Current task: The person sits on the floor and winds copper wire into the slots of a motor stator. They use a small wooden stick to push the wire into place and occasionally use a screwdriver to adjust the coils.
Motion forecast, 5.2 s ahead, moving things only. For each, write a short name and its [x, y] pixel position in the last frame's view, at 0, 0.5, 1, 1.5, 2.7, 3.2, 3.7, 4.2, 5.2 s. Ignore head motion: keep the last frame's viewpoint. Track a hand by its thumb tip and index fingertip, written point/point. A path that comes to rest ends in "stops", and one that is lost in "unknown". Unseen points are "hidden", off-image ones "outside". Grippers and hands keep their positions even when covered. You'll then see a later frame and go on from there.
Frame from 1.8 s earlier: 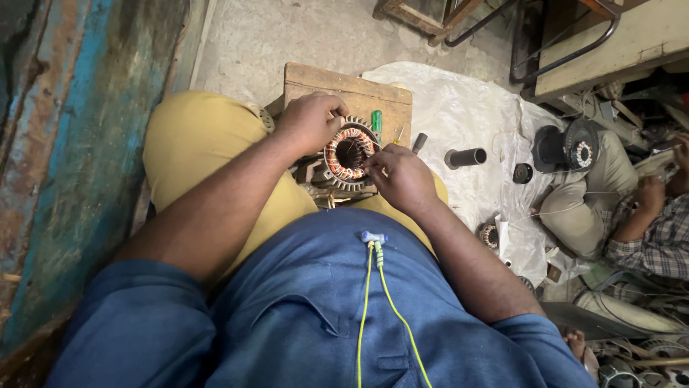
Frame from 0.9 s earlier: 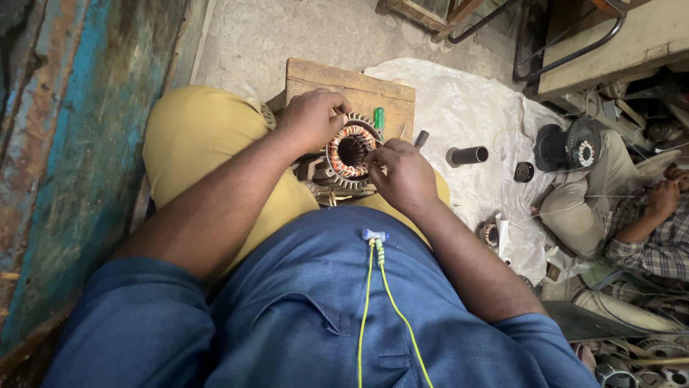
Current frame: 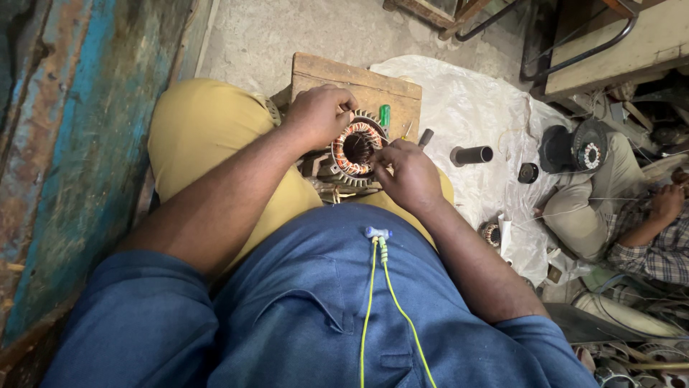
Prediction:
right hand: [374, 165]/[376, 162] [375, 165]/[377, 162] [378, 163]/[379, 160] [381, 160]/[383, 157] [373, 162]/[376, 157] [368, 159]/[372, 155] [363, 160]/[371, 156] [365, 158]/[373, 155] [363, 150]/[371, 151]

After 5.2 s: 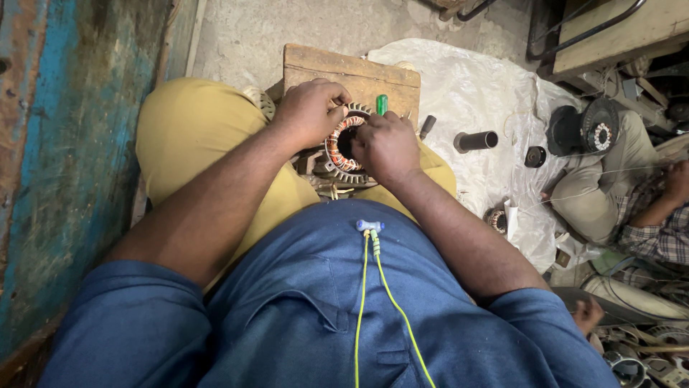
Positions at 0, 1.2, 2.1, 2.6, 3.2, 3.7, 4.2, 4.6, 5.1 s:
left hand: [342, 113]/[344, 103] [346, 115]/[345, 103] [344, 114]/[344, 103] [345, 114]/[346, 102] [345, 116]/[345, 104] [344, 116]/[345, 104] [347, 117]/[348, 102] [352, 128]/[361, 115] [352, 125]/[347, 113]

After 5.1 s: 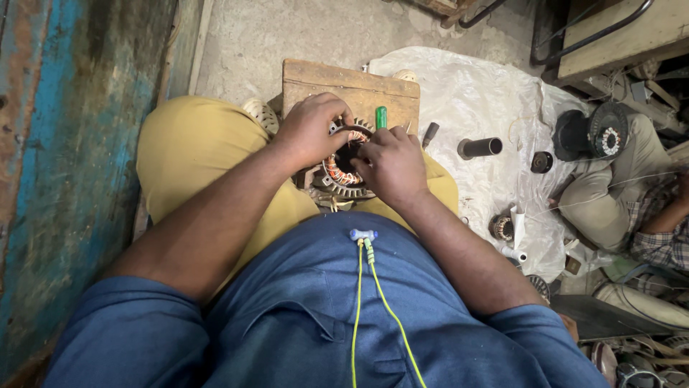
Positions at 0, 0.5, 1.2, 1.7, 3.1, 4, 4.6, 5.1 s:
left hand: [348, 136]/[343, 124] [342, 152]/[341, 147] [344, 158]/[363, 101] [349, 159]/[358, 115] stops
right hand: [357, 164]/[364, 156] [372, 164]/[379, 144] [376, 176]/[386, 166] [378, 173]/[384, 171] [373, 173]/[380, 171] [378, 138]/[373, 128] [377, 141]/[373, 135] [375, 130]/[377, 123]

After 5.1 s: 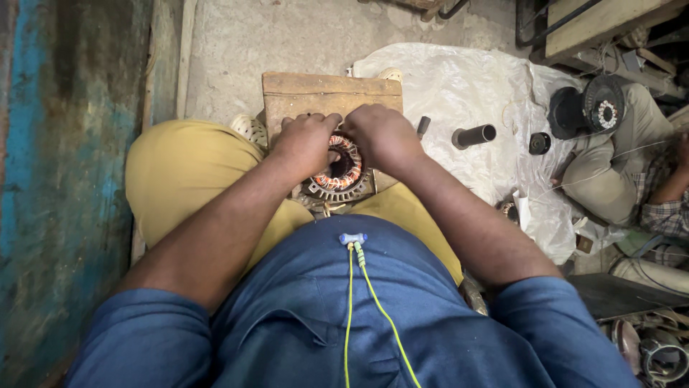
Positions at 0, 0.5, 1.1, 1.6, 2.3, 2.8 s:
yellow-handled screwdriver: hidden [385, 144] [408, 135] [430, 127] [376, 145] [378, 147]
left hand: [335, 161]/[335, 125] [326, 158]/[333, 108] [331, 139]/[337, 122] [329, 143]/[339, 125] [331, 156]/[337, 129] [329, 149]/[336, 131]
right hand: [352, 134]/[354, 127] [396, 152]/[382, 126] [395, 157]/[394, 145] [414, 132]/[427, 123] [362, 148]/[376, 141] [363, 146]/[379, 144]

